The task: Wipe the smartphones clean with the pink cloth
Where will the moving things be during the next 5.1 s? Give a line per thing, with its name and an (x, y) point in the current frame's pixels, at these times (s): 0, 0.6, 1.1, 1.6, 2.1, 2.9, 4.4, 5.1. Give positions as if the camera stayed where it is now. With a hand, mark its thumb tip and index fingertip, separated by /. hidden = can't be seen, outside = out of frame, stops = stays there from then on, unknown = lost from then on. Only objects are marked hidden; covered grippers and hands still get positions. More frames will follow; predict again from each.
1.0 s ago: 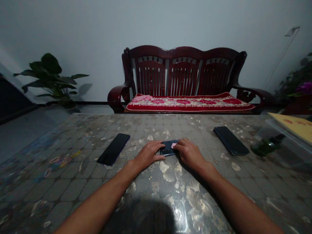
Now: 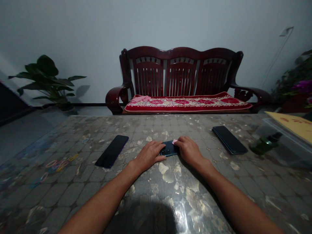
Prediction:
small pink cloth: (175, 142) (182, 138) (185, 136) (186, 134) (186, 136) (183, 134) (175, 139) (178, 138)
left hand: (164, 158)/(165, 148) (164, 156)/(167, 147) (164, 152)/(167, 146) (164, 151)/(165, 146) (164, 154)/(166, 144) (163, 155)/(165, 143) (168, 157)/(162, 150) (166, 157)/(172, 136)
right hand: (178, 145)/(173, 144) (189, 141)/(181, 139) (191, 140)/(183, 135) (190, 138)/(183, 134) (189, 138)/(183, 135) (188, 137)/(181, 134) (180, 142)/(173, 142) (183, 141)/(177, 140)

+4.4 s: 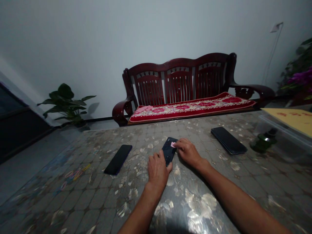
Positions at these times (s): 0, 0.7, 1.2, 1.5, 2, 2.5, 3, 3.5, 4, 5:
dark blue smartphone: (168, 152) (176, 152) stops
small pink cloth: (174, 144) (177, 143) (177, 149) (176, 146) (176, 148) (176, 153) (181, 153) (184, 158) (183, 158) (179, 163)
left hand: (168, 162)/(162, 156) (166, 162)/(171, 141) (162, 147)/(177, 143) (164, 146)/(176, 143) (165, 146)/(176, 142) (168, 144)/(176, 143) (172, 147)/(176, 144) (173, 150)/(176, 144) stops
right hand: (179, 147)/(172, 147) (182, 145)/(176, 145) (182, 150)/(176, 152) (182, 148)/(176, 148) (183, 150)/(176, 151) (182, 154)/(176, 156) (185, 153)/(181, 156) (185, 159)/(184, 161) (186, 161)/(184, 162) (182, 166)/(179, 167)

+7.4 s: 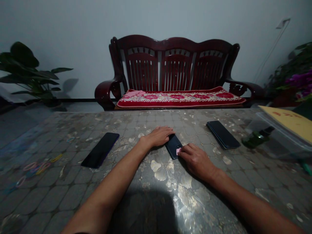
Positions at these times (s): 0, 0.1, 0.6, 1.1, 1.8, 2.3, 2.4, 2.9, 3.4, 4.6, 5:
dark blue smartphone: (173, 144) (173, 144) (166, 141) stops
small pink cloth: (178, 151) (179, 149) (177, 138) (175, 139) (175, 139) (170, 141) (176, 140) (165, 144) (159, 147) (170, 141) (172, 141)
left hand: (167, 137)/(175, 134) (167, 137)/(172, 133) (153, 150)/(161, 137) (153, 154)/(160, 137) (154, 155)/(160, 138) (154, 155)/(160, 137) (154, 155)/(160, 137) (154, 155)/(159, 137) (155, 155)/(160, 137) (156, 154)/(159, 140) (157, 154)/(156, 144)
right hand: (182, 156)/(177, 155) (183, 152)/(179, 152) (180, 140)/(176, 141) (180, 142)/(173, 142) (180, 143)/(173, 142) (175, 146)/(168, 145) (180, 144)/(174, 143) (170, 149)/(163, 148) (163, 153)/(158, 152) (174, 146)/(168, 145) (177, 146)/(171, 145)

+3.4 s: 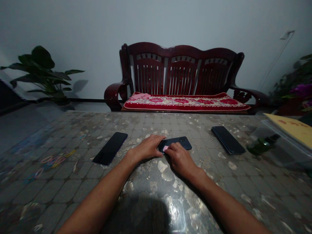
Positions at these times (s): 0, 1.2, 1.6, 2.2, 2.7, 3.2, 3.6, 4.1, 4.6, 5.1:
dark blue smartphone: (175, 144) (174, 145) (174, 145) (174, 145) (175, 143) (177, 141) (175, 141) (175, 140) (174, 137) (173, 136)
small pink cloth: (166, 149) (176, 143) (179, 144) (181, 140) (186, 136) (189, 133) (192, 139) (192, 138) (187, 129) (187, 128)
left hand: (161, 156)/(167, 139) (163, 155)/(166, 142) (164, 155)/(163, 146) (164, 155)/(164, 148) (164, 150)/(164, 147) (164, 146)/(163, 146) (163, 145)/(163, 144) (162, 143)/(162, 143) (162, 140)/(162, 141) (162, 139)/(161, 140)
right hand: (170, 154)/(165, 153) (180, 148)/(174, 147) (183, 148)/(177, 147) (187, 144)/(179, 142) (192, 141)/(184, 137) (193, 136)/(187, 132) (193, 134)/(187, 130) (191, 133)/(186, 129) (190, 134)/(183, 131) (190, 134)/(183, 130)

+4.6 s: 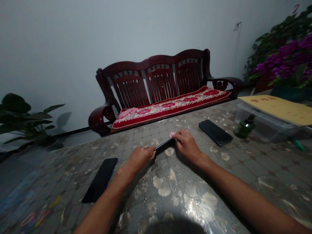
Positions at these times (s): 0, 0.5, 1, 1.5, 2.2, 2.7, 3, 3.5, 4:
dark blue smartphone: (164, 146) (163, 145) (164, 143) (160, 143) (162, 151) (163, 152) (163, 152) (162, 152) (162, 154)
small pink cloth: (173, 135) (172, 133) (178, 138) (179, 141) (172, 146) (164, 150) (163, 151) (163, 152) (166, 149)
left hand: (152, 153)/(153, 154) (152, 152)/(153, 153) (151, 150)/(153, 152) (151, 145)/(151, 153) (159, 169)/(158, 155) (160, 168)/(161, 164) (159, 168)/(159, 163) (159, 170)/(160, 163) (165, 155)/(164, 154)
right hand: (177, 139)/(170, 137) (177, 138)/(169, 136) (178, 139)/(173, 138) (180, 137)/(174, 133) (173, 144)/(167, 141) (168, 153)/(163, 155) (167, 154)/(162, 156) (168, 156)/(161, 156) (171, 153)/(165, 151)

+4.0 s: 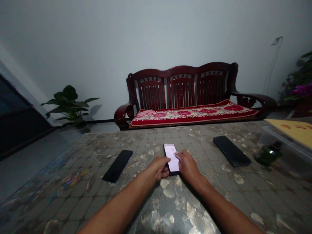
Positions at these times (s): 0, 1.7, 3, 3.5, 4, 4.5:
dark blue smartphone: (172, 159) (181, 155) (179, 156) (176, 154) (172, 159) (175, 162)
small pink cloth: (176, 155) (190, 154) hidden (186, 149) (186, 154) (188, 153)
left hand: (175, 160)/(174, 159) (181, 162)/(179, 152) (179, 162)/(176, 154) (178, 156)/(177, 156) (170, 150)/(178, 161) (179, 157)/(178, 163)
right hand: (180, 160)/(174, 157) (188, 150)/(186, 140) (188, 155)/(184, 142) (186, 151)/(182, 140) (184, 151)/(180, 145) unknown

